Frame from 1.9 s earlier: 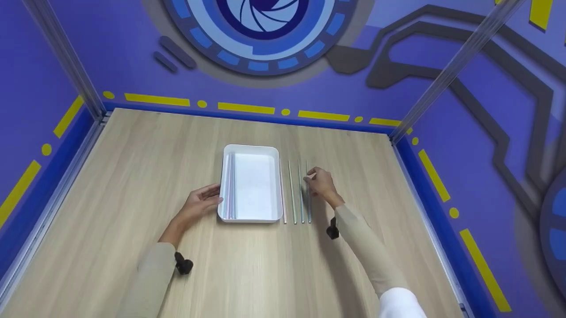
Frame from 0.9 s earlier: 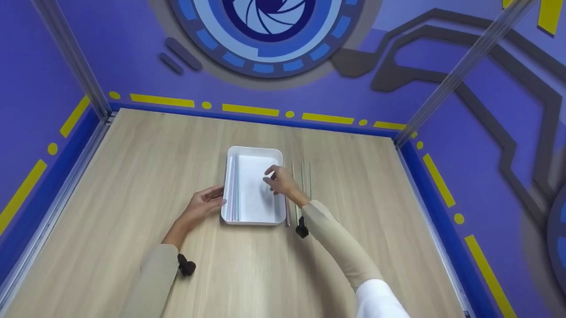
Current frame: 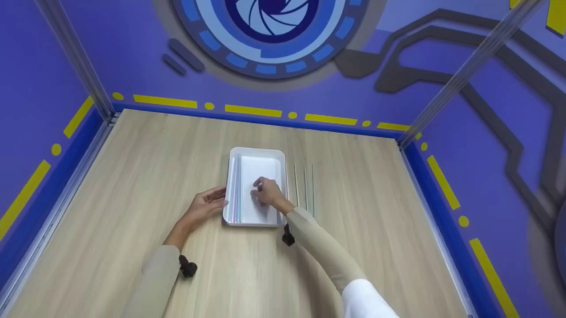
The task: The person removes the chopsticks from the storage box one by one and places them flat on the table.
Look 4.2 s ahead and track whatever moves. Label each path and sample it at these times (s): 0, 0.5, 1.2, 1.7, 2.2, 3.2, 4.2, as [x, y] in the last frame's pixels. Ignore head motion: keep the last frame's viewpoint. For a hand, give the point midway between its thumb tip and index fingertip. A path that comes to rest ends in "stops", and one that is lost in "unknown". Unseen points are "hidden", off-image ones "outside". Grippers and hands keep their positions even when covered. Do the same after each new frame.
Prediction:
pale green chopstick: [240, 189] [240, 189] [248, 188] [258, 187] [265, 187] [281, 179] [312, 183]
right hand: [257, 192] [248, 195] [253, 194] [263, 194] [270, 189] [283, 185] [314, 188]

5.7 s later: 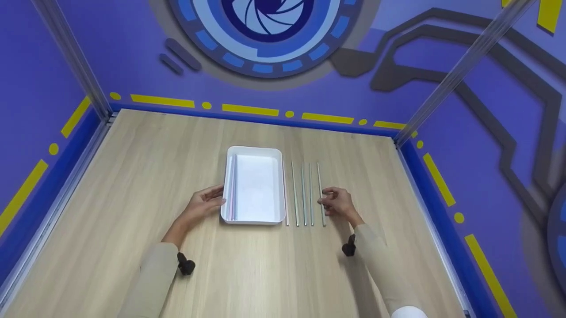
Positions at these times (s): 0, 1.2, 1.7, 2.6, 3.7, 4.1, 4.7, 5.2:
light blue chopstick: [236, 187] [236, 187] [236, 187] [236, 187] [252, 185] [254, 181] [257, 180] [273, 178]
right hand: [324, 200] [292, 182] [264, 185] [241, 192] [259, 192] [259, 186] [259, 183] [275, 181]

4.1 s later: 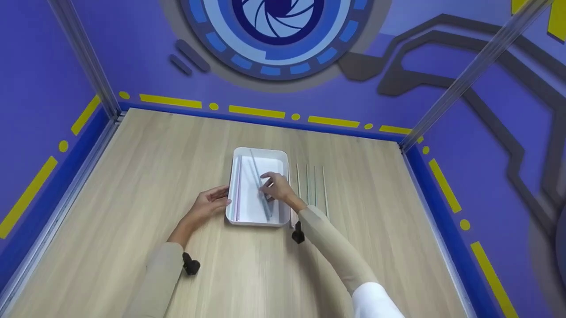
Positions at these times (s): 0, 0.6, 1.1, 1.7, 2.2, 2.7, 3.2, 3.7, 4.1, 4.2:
light blue chopstick: [259, 182] [263, 182] [278, 180] [301, 181] [319, 188] [334, 194] stops
right hand: [264, 187] [264, 184] [280, 183] [303, 185] [322, 190] [336, 194] [338, 200] stops

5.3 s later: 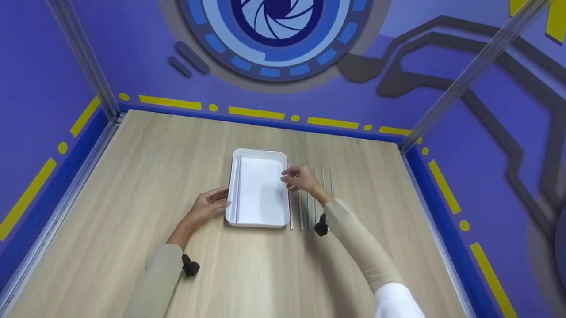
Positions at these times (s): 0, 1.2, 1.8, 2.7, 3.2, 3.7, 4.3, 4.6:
lavender chopstick: [239, 190] [239, 190] [243, 190] [256, 189] [261, 185] [271, 183] [292, 182] [308, 182]
right hand: [285, 181] [243, 193] [248, 194] [261, 194] [264, 189] [274, 185] [293, 183] [310, 184]

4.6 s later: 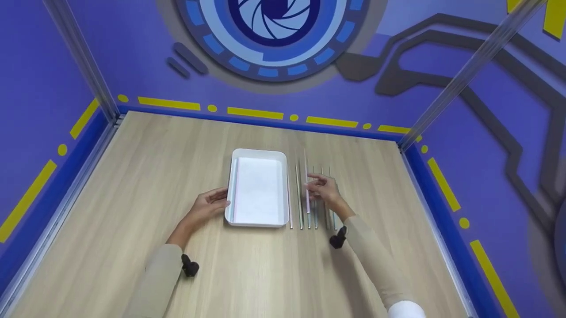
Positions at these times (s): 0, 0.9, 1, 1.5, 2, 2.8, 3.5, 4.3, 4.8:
lavender chopstick: [307, 181] [340, 194] [340, 196] stops
right hand: [310, 183] [343, 195] [344, 196] [344, 202] [343, 203] [329, 189] [284, 179] [246, 192] [241, 195]

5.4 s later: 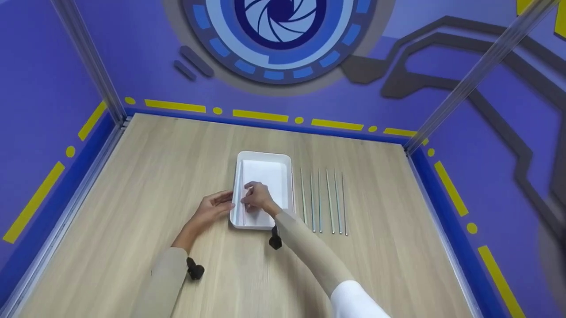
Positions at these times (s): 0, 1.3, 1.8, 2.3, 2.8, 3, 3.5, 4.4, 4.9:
pale pink chopstick: [242, 193] [261, 193] [266, 186] [272, 183] [286, 182] [293, 182] [317, 184] [352, 194] [354, 200]
right hand: [247, 198] [265, 192] [269, 187] [275, 185] [288, 183] [296, 184] [320, 187] [353, 197] [357, 202]

